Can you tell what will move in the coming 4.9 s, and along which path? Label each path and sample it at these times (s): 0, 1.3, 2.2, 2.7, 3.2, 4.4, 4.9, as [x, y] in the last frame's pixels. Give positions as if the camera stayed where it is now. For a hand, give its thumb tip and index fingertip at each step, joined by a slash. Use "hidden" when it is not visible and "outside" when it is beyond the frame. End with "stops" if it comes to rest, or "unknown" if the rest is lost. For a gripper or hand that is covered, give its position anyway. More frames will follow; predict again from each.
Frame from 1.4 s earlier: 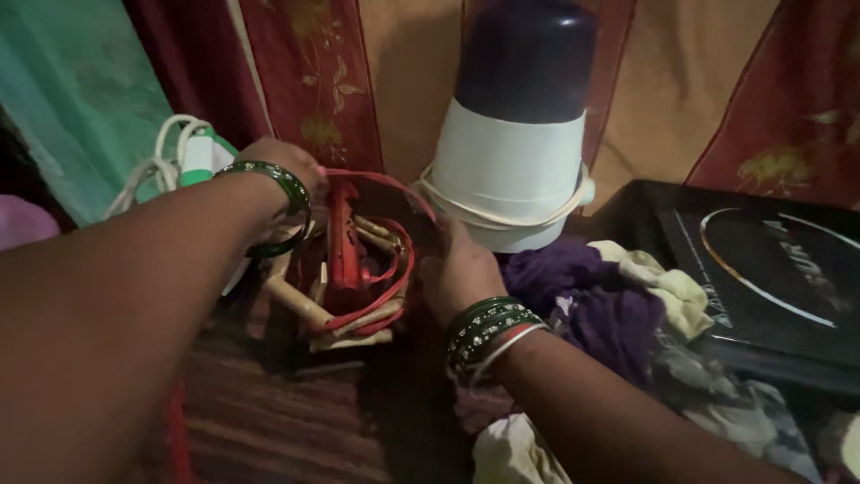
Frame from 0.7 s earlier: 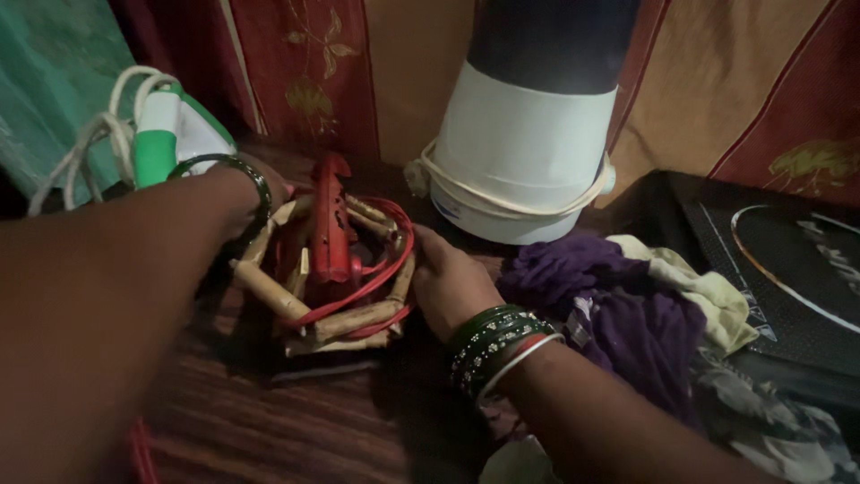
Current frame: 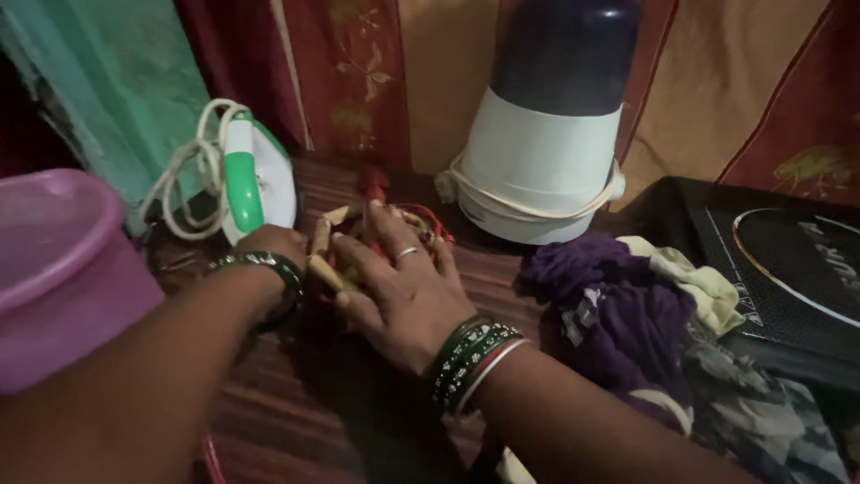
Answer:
red power cord with cream plug: [427, 222] [352, 357] [350, 239] [476, 339] [579, 376] [496, 240] [408, 297]
left hand: [306, 253]/[304, 257] [383, 399]/[375, 403] [390, 208]/[420, 223] [491, 270]/[463, 288] [462, 268]/[458, 281] [463, 264]/[431, 289] [550, 221]/[547, 271]
right hand: [342, 299]/[341, 234] [361, 368]/[346, 335] [376, 308]/[360, 315] [435, 298]/[416, 310] [835, 113]/[669, 151] [627, 169]/[629, 169] [557, 183]/[574, 194]

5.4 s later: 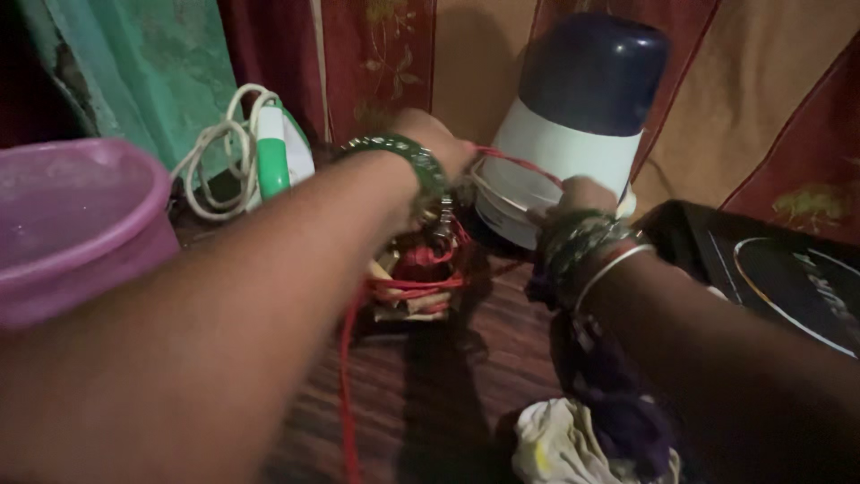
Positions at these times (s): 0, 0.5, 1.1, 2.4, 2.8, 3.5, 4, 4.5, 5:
red power cord with cream plug: [490, 153] [424, 182] [426, 279] [438, 269] [497, 319] [502, 271] [454, 284] [472, 296] [464, 315]
left hand: [468, 148]/[458, 154] [362, 167]/[352, 167] [318, 186]/[307, 186] [399, 242]/[403, 247] [496, 226]/[477, 166] [478, 272]/[457, 224] [472, 260]/[471, 230] [469, 243]/[463, 203] [466, 243]/[460, 220]
right hand: [525, 201]/[558, 210] [451, 250]/[470, 226] [441, 252]/[456, 224] [424, 376]/[428, 419] [555, 362]/[559, 350] [570, 257]/[588, 226] [531, 248]/[524, 230] [509, 258]/[547, 240] [520, 261]/[554, 232]

